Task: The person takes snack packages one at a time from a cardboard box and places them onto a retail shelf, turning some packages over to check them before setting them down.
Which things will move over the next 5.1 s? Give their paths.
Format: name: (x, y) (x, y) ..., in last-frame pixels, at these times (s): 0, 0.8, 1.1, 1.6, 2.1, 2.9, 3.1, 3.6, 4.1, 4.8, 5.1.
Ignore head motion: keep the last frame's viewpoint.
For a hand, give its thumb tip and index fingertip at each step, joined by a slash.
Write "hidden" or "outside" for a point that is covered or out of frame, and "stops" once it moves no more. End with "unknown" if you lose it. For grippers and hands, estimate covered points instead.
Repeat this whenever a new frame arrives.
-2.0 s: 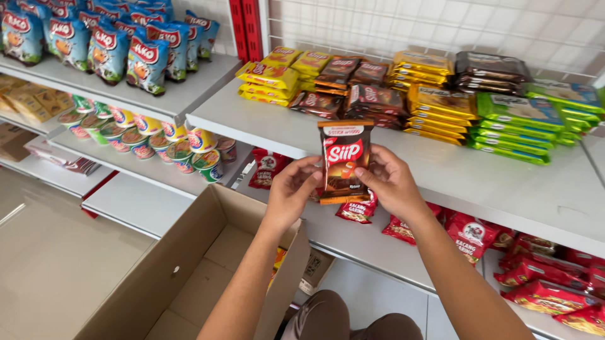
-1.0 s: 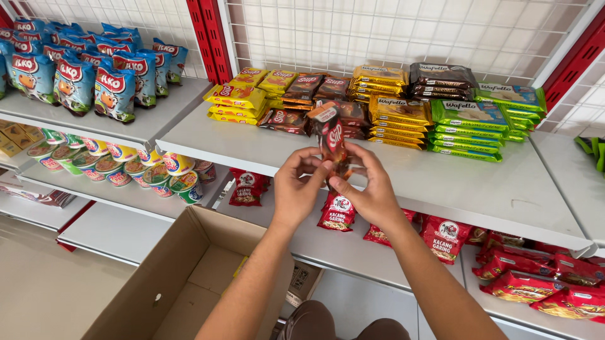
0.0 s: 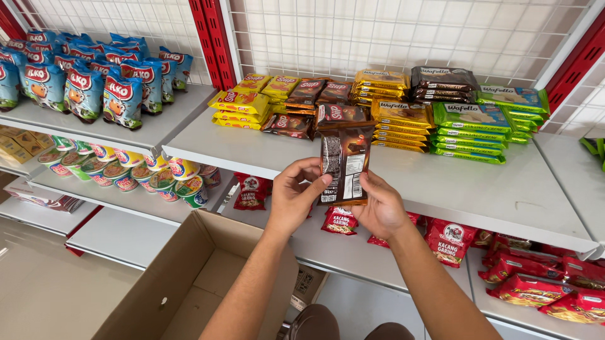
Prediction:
brown Siip snack pack: (344, 164) (311, 162) (302, 159) (290, 118) (291, 111) (289, 120) stops
left hand: (330, 177)/(322, 160) (300, 173)/(286, 145) (281, 174)/(274, 154) (271, 134)/(263, 117) (267, 118)/(263, 109) (264, 128)/(262, 120) (263, 129)/(259, 118) (263, 131)/(262, 118) (244, 150)/(248, 145) (150, 316)/(151, 313) (126, 328)/(126, 323)
right hand: (363, 173)/(345, 166) (332, 178)/(322, 157) (320, 183)/(324, 143) (311, 132)/(308, 121) (305, 119)/(306, 112) (302, 136)/(301, 128) (302, 136)/(304, 129) (299, 128)/(302, 125) (320, 172)/(319, 175) (251, 274)/(252, 276) (241, 280)/(242, 279)

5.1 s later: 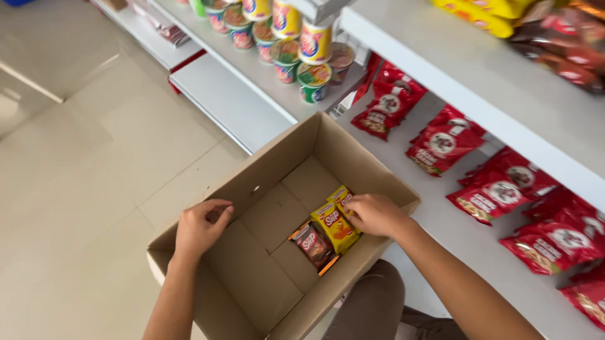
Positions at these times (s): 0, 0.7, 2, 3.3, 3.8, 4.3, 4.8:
brown Siip snack pack: (314, 246) (314, 246) (327, 175) outside outside outside outside
left hand: (230, 210)/(231, 205) (230, 209)/(229, 207) (316, 212)/(318, 196) outside outside outside outside
right hand: (350, 215)/(349, 213) (310, 227)/(307, 227) (354, 142)/(346, 137) outside outside outside outside

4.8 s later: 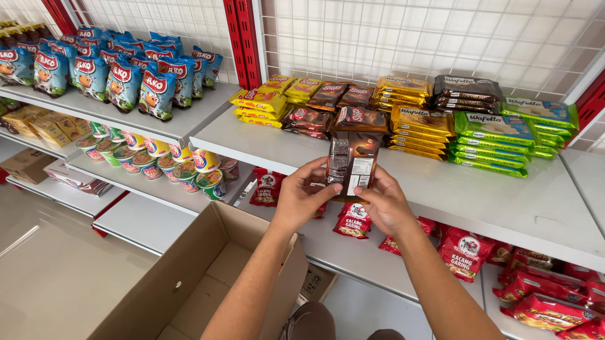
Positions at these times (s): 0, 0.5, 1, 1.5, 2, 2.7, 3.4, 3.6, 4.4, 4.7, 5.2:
brown Siip snack pack: (352, 165) (344, 160) (311, 157) (314, 162) (310, 163) (310, 97) (312, 112) stops
left hand: (338, 185)/(332, 158) (336, 184)/(324, 158) (335, 192)/(331, 177) (300, 174)/(302, 168) (294, 173)/(284, 157) (282, 108)/(275, 95) (287, 126)/(287, 110) (286, 128)/(287, 108) (286, 125)/(289, 108) (269, 116)/(275, 110) (209, 263)/(215, 263)
right hand: (357, 192)/(355, 164) (348, 187)/(352, 157) (329, 192)/(323, 164) (324, 192)/(344, 157) (323, 190)/(334, 166) (322, 117)/(329, 98) (322, 126)/(321, 114) (321, 130)/(318, 116) (321, 134)/(320, 116) (307, 148)/(302, 148) (258, 258)/(255, 261)

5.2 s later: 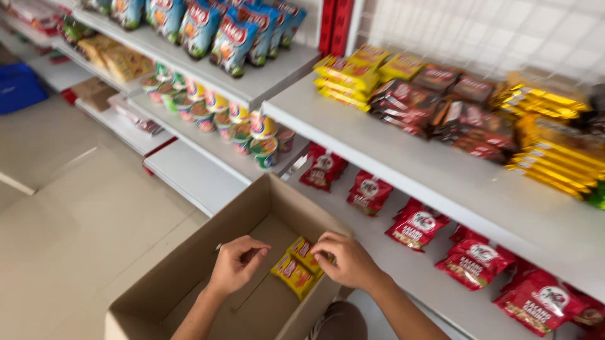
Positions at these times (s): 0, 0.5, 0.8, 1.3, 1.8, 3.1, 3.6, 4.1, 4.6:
yellow Siip snack pack: (293, 275) (293, 275) (293, 275) (293, 275) (294, 278) (298, 227) (350, 235) (358, 229) (361, 200)
left hand: (263, 248)/(269, 249) (225, 263)/(229, 261) (221, 254)/(224, 252) (231, 258)/(234, 257) (232, 263)/(235, 261) (293, 244)/(292, 229) (334, 253)/(321, 217) (347, 245)/(343, 222) (359, 223)/(345, 198)
right hand: (315, 255)/(311, 256) (304, 263)/(302, 260) (293, 255)/(293, 249) (293, 257)/(282, 255) (289, 260)/(289, 262) (314, 235)/(324, 204) (356, 251)/(348, 224) (360, 245)/(354, 218) (350, 245)/(365, 200)

